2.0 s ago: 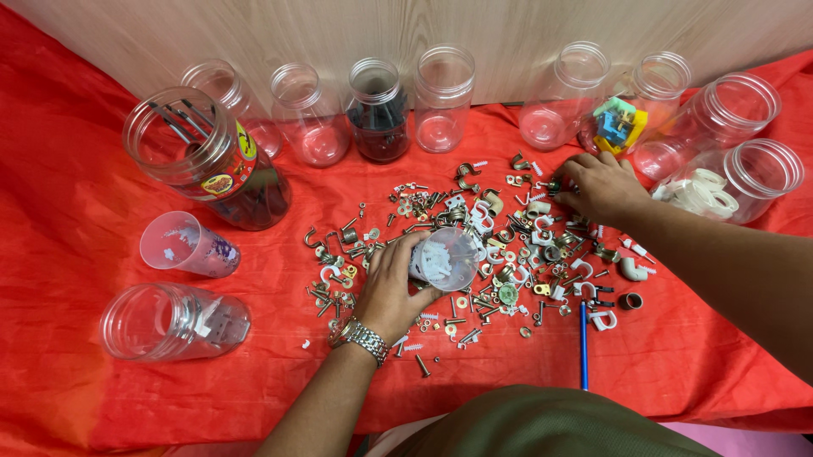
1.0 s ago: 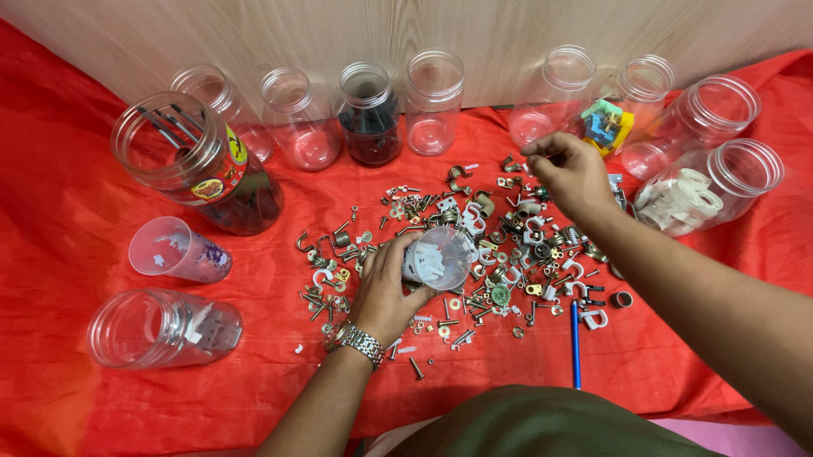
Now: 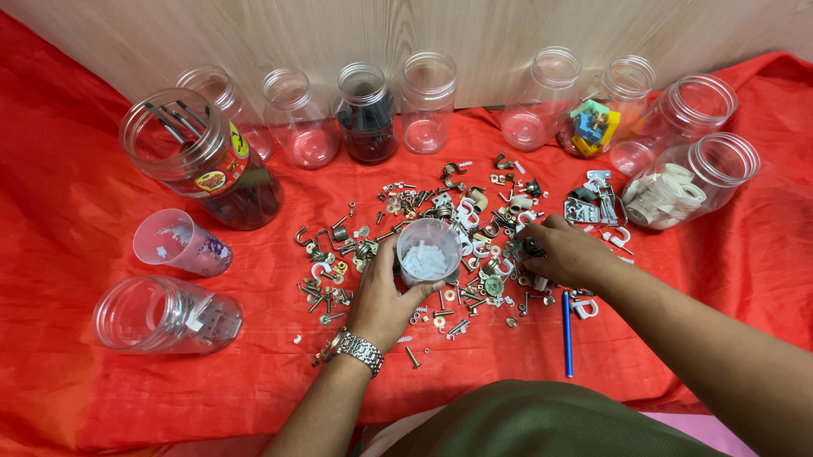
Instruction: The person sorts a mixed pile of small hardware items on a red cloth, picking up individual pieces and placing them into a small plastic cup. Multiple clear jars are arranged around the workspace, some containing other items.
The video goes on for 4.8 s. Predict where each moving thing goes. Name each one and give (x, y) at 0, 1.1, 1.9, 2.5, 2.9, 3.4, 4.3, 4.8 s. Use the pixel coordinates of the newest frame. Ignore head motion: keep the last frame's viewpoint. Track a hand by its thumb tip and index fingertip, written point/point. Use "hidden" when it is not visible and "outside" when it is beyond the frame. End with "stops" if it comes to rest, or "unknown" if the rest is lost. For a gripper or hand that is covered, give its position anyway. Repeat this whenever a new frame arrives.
small translucent plastic cup: (428, 253) (431, 257) (422, 247) (427, 247) (435, 254) (426, 265) (409, 284) (400, 287)
dark gray pipe elbow: (531, 246) (568, 178) stops
square silver hinge plate: (581, 211) (579, 207) (552, 205) stops
white plastic wall plug: (520, 166) (520, 166) (516, 163) (503, 178) (442, 242) hidden hidden hidden
left hand: (442, 286)/(406, 239) (444, 289)/(407, 244) (439, 274)/(406, 235) (442, 276)/(408, 238) (450, 285)/(413, 237) (443, 299)/(401, 249) (425, 316)/(383, 269) (415, 318)/(372, 271)
right hand: (524, 264)/(520, 234) (530, 236)/(530, 213) (525, 171)/(530, 166) (505, 178)/(511, 175) (454, 246)/(449, 235) (479, 244)/(473, 228) (489, 265)/(478, 241) (497, 256)/(458, 236)

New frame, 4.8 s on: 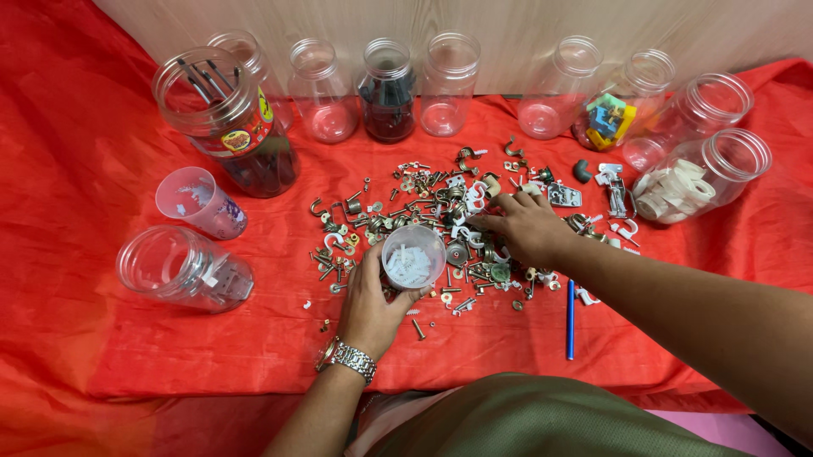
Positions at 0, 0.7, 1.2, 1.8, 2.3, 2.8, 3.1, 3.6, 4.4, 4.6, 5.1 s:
small translucent plastic cup: (413, 259) (416, 236) (424, 226) (429, 227) (432, 246) (432, 263) (435, 263) (429, 264) (427, 257) (429, 255) (437, 260)
white plastic wall plug: (480, 152) (480, 152) (490, 159) (438, 190) hidden hidden hidden hidden hidden hidden hidden
white plastic wall plug: hidden hidden hidden hidden hidden hidden (597, 216) (597, 216) (594, 208) (551, 211) (453, 256)
left hand: (426, 290)/(386, 241) (430, 268)/(390, 221) (437, 257)/(399, 211) (441, 257)/(407, 212) (447, 278)/(410, 228) (445, 296)/(409, 246) (446, 297)/(411, 248) (440, 297)/(406, 248) (440, 287)/(402, 240) (444, 286)/(406, 238) (452, 295)/(416, 242)
right hand: (508, 240)/(472, 217) (494, 183)/(482, 158) (507, 172)/(493, 165) (480, 211)/(443, 193) (488, 232)/(465, 223) (548, 241)/(567, 205) (520, 248)/(526, 214) (542, 232)/(527, 221) (594, 212)/(603, 206) (551, 214)/(555, 212) (460, 263)/(457, 255)

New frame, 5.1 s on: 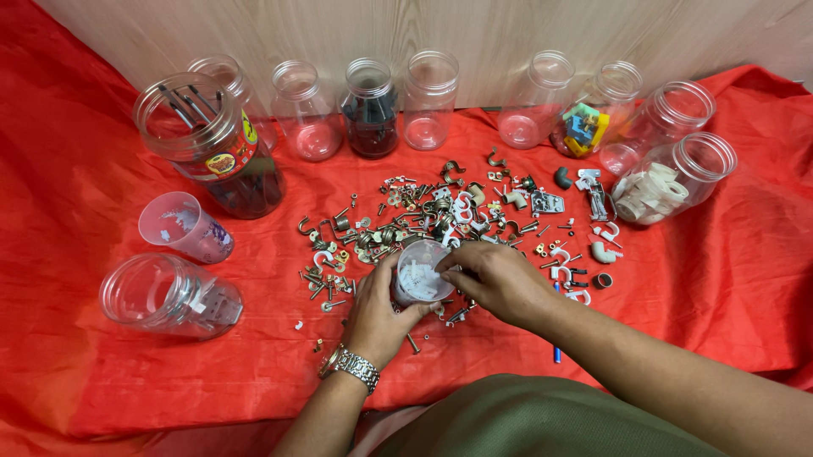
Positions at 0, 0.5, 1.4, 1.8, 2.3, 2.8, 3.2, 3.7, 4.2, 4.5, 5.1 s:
small translucent plastic cup: (423, 273) (428, 270) (426, 266) (427, 267) (423, 270) (425, 271) (420, 264) (426, 257) stops
long silver metal latch: (593, 196) (593, 196) (593, 196) (593, 196) (593, 196) (593, 196) (593, 196) (575, 196) (508, 205) (514, 212) (462, 234)
white plastic wall plug: (616, 254) (616, 254) (617, 256) (585, 229) (442, 258) hidden hidden hidden hidden hidden hidden
left hand: (440, 307)/(402, 256) (441, 304)/(402, 253) (437, 301)/(401, 247) (441, 302)/(403, 248) (437, 304)/(399, 252) (440, 304)/(400, 253) (432, 297)/(396, 247) (438, 288)/(403, 242) stops
right hand: (446, 276)/(442, 267) (475, 240)/(475, 240) (620, 265)/(624, 253) (588, 236)/(593, 231) (455, 268)/(457, 260) (496, 238)/(493, 232) (585, 216)/(587, 205) (570, 216)/(579, 218) (534, 221)/(534, 232) (539, 230)/(539, 238) (475, 246)/(474, 254)

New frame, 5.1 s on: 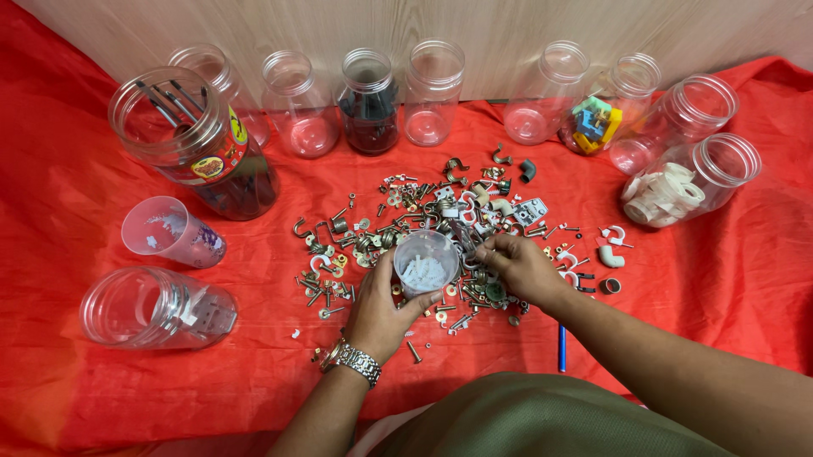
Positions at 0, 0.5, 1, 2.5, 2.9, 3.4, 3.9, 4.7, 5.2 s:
small translucent plastic cup: (426, 263) (426, 263) (424, 265) (426, 288) (435, 286) stops
white plastic wall plug: hidden hidden hidden hidden hidden hidden hidden (489, 217) (458, 271)
left hand: (441, 295)/(408, 251) (441, 295)/(406, 249) (439, 297)/(403, 249) (440, 324)/(402, 268) (446, 321)/(412, 266) (449, 321)/(416, 264) (446, 320)/(414, 261) stops
right hand: (478, 250)/(477, 257) (525, 224)/(522, 212) (524, 223)/(530, 221) (521, 243)/(523, 231) (511, 240)/(521, 242) (516, 246)/(521, 236) (514, 256)/(523, 246) (475, 225)/(484, 223) (453, 280)/(453, 269)

